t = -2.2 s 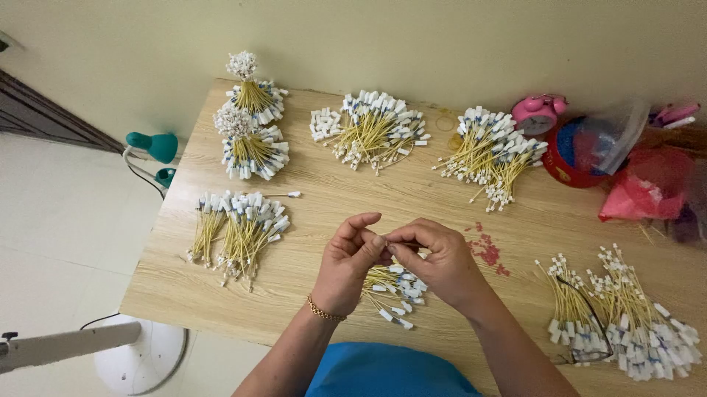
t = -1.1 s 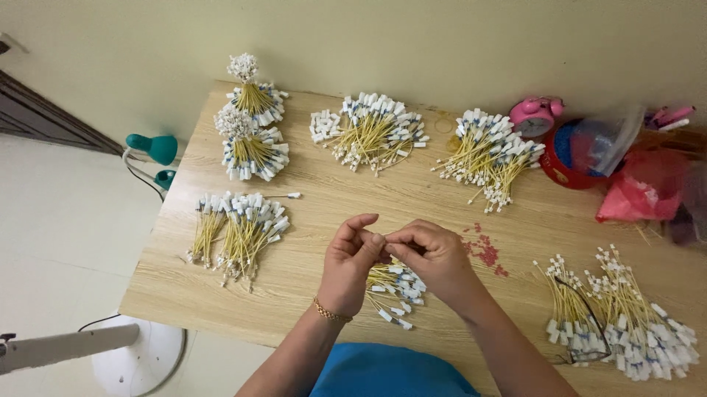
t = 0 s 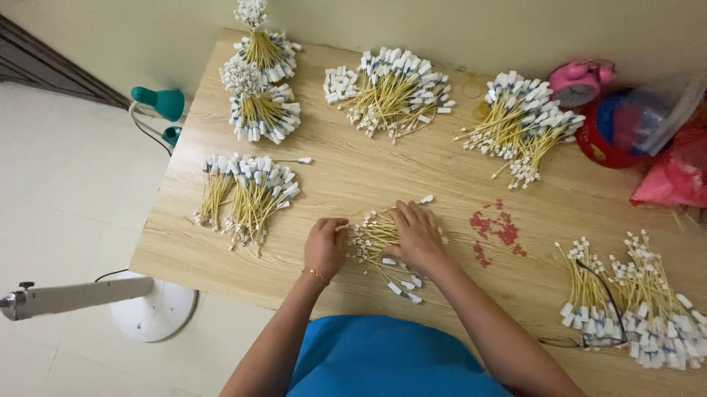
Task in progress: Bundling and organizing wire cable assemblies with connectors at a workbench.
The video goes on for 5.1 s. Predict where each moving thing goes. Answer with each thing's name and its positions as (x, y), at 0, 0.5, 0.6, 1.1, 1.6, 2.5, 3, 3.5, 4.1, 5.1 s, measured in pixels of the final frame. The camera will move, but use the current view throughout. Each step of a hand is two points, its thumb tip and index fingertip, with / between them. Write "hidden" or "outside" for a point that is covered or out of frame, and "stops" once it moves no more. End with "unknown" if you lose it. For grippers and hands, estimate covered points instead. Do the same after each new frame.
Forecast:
bundle of yellow wires with white connectors: (387, 237) (389, 227) (399, 216) (418, 184) (406, 180) (392, 190) (372, 194) (299, 245) (322, 242) (339, 233)
handful of yellow wires with white connectors: hidden hidden hidden (393, 253) (393, 253) (393, 253) (393, 253) (373, 236) (389, 216) (423, 166)
left hand: (344, 229)/(344, 222) (348, 264)/(344, 244) (349, 258)/(342, 238) (420, 225)/(390, 173) (411, 192)/(387, 150) (408, 191)/(412, 186) (386, 185)/(385, 190) (302, 215)/(319, 222) (331, 215)/(344, 223) (351, 207)/(364, 216)
right hand: (382, 255)/(388, 207) (376, 227)/(380, 212) (388, 216)/(395, 220) (413, 179)/(407, 174) (391, 182)/(396, 161) (381, 183)/(389, 148) (369, 202)/(363, 165) (367, 274)/(381, 211) (387, 215)/(397, 215) (418, 166)/(412, 164)

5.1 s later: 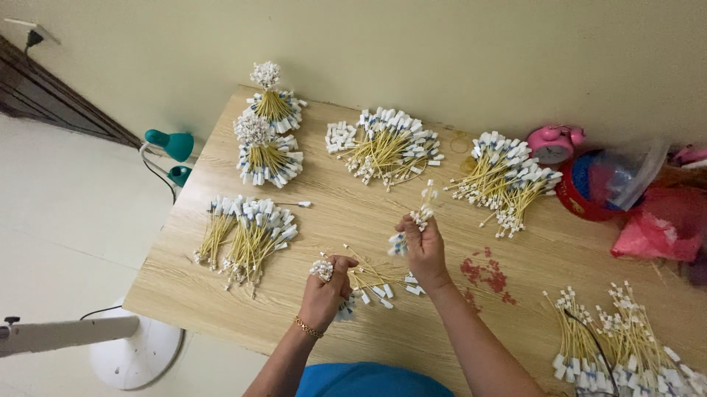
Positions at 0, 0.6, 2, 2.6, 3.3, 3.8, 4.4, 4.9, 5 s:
bundle of yellow wires with white connectors: (331, 283) (333, 281) (352, 238) (388, 250) (373, 277) (374, 282) (371, 291) stops
handful of yellow wires with white connectors: (413, 224) (403, 236) (392, 245) (407, 239) hidden hidden hidden hidden hidden
left hand: (344, 259)/(356, 268) (348, 255)/(358, 262) (365, 223)/(371, 223) (398, 261)/(399, 247) (386, 255)/(396, 264) (383, 264)/(390, 259) (384, 263)/(390, 265) (386, 269)/(394, 271) (385, 270)/(394, 270)
right hand: (409, 223)/(403, 220) (398, 232)/(393, 229) (387, 229)/(382, 224) (393, 237)/(390, 207) (375, 239)/(362, 214) (381, 253)/(364, 231) (361, 251)/(347, 220) (367, 274)/(344, 255) (366, 276)/(346, 242)

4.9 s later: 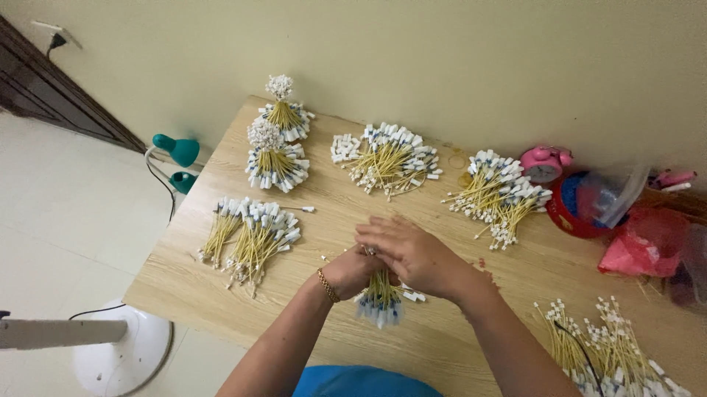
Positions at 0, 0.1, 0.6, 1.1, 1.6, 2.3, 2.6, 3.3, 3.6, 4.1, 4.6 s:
bundle of yellow wires with white connectors: (378, 287) (376, 283) (375, 297) (366, 252) (350, 238) (299, 268) (295, 275) (302, 281) (308, 282) (322, 282) (326, 286)
few yellow wires with white connectors: (412, 294) (412, 294) (412, 294) (412, 294) (412, 294) (365, 272) (360, 273) (379, 278) (384, 271) (410, 241) (407, 248)
left hand: (391, 260)/(398, 262) (390, 261)/(398, 262) (392, 280)/(397, 281) (368, 221)/(377, 229) (359, 220)/(366, 228) (296, 239)/(305, 245) (293, 247)/(302, 253) (302, 250)/(310, 257) (306, 253)/(314, 259) (324, 251)/(331, 259) (328, 253)/(336, 261)
right hand: (376, 259)/(355, 240) (376, 261)/(358, 227) (369, 261)/(361, 246) (384, 233)/(382, 212) (375, 257)/(375, 261) (345, 299)/(382, 271) (343, 288)/(372, 270) (373, 290)/(379, 284) (377, 277)/(382, 273) (407, 238)/(399, 241) (405, 242)/(400, 240)

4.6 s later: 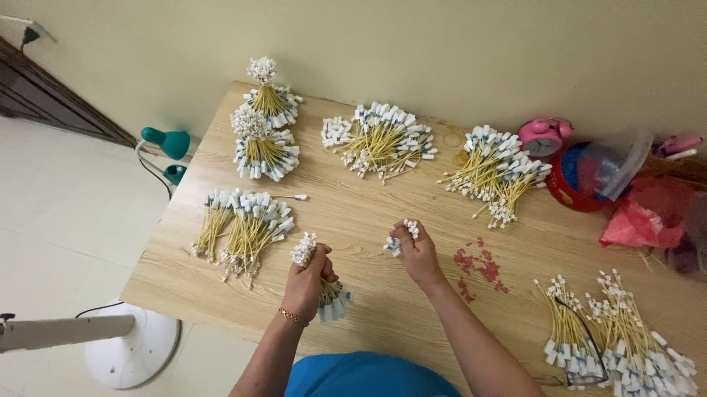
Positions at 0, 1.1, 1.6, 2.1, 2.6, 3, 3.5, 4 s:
bundle of yellow wires with white connectors: (320, 280) (368, 250) (352, 283) (285, 328) (245, 340) (261, 305) (295, 300) (332, 273)
large pile of yellow wires with white connectors: (254, 232) (254, 232) (254, 232) (247, 225) (265, 230) (318, 235) (355, 249) (355, 249)
small bunch of yellow wires with white connectors: (213, 224) (213, 224) (213, 224) (213, 224) (225, 225) (287, 213) (326, 214) (326, 214)
single yellow wire with white connector: (288, 197) (288, 197) (288, 197) (288, 197) (288, 197) (288, 197) (392, 205) (346, 253)
left hand: (321, 247)/(329, 254) (373, 248)/(374, 245) (357, 254)/(362, 261) (276, 294)/(284, 299) (236, 313)/(245, 316) (257, 275)/(266, 281) (295, 267)/(305, 275) (335, 248)/(343, 247)
right hand: (400, 230)/(395, 228) (375, 240)/(380, 209) (346, 239)/(336, 225) (251, 261)/(239, 228) (219, 261)/(214, 239) (271, 244)/(276, 223) (390, 214)/(394, 207) (353, 258)/(357, 265)

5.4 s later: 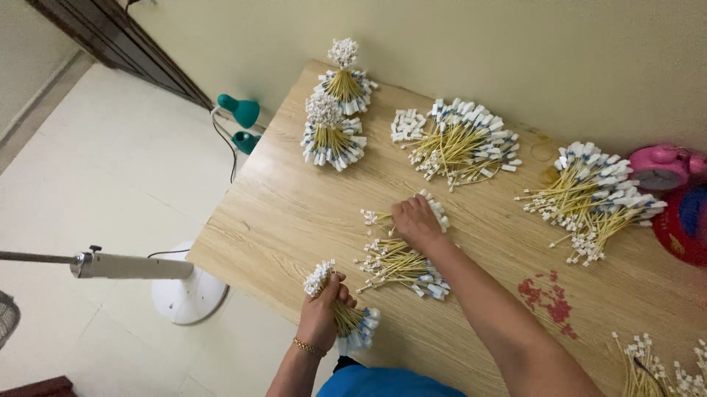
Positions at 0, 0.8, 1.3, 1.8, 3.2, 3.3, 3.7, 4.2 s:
bundle of yellow wires with white connectors: (340, 309) (388, 304) (402, 307) (463, 260) (416, 274) (405, 280) (319, 292) (332, 302)
small bunch of yellow wires with white connectors: (404, 215) (513, 239) (507, 246) (514, 251) (437, 255) hidden hidden hidden
left hand: (333, 275)/(342, 280) (390, 271)/(397, 278) (406, 275)/(413, 281) (490, 252)/(484, 267) (431, 277)/(434, 262) (411, 273)/(419, 260) (304, 264)/(313, 267) (319, 270)/(331, 277)
right hand: (402, 216)/(399, 211) (514, 232)/(507, 227) (513, 240)/(513, 233) (477, 257)/(476, 250) (427, 276)/(432, 232) (414, 273)/(426, 227) (391, 238)/(395, 226) (404, 273)/(406, 243)

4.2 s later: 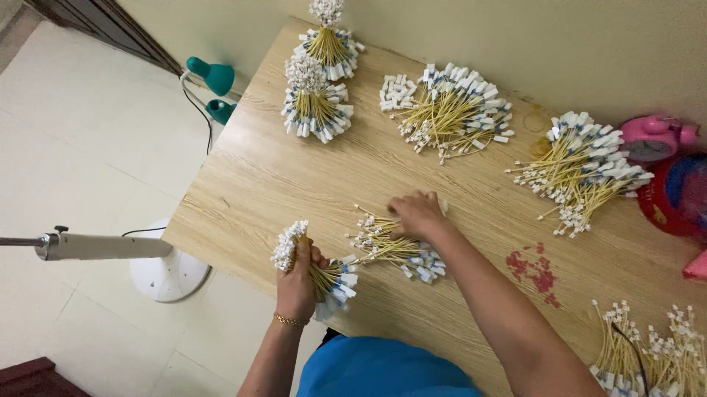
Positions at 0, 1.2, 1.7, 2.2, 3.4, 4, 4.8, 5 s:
bundle of yellow wires with white connectors: (316, 271) (341, 272) (362, 275) (395, 252) (399, 228) (394, 253) (379, 257) (385, 257)
handful of yellow wires with white connectors: (403, 218) (456, 177) (467, 185) (446, 200) (432, 209) (483, 189) (493, 195) (500, 191)
left hand: (301, 241)/(314, 247) (332, 240)/(343, 245) (363, 243)/(372, 256) (393, 219)/(405, 223) (412, 204)/(418, 211) (400, 219)/(412, 228) (382, 225)/(397, 237) (386, 226)/(402, 240)
right hand: (389, 241)/(390, 212) (461, 180)/(460, 158) (475, 169)/(455, 170) (440, 195)/(425, 200) (429, 205)/(421, 211) (517, 152)/(501, 157) (490, 184)/(493, 177) (499, 179)/(495, 172)

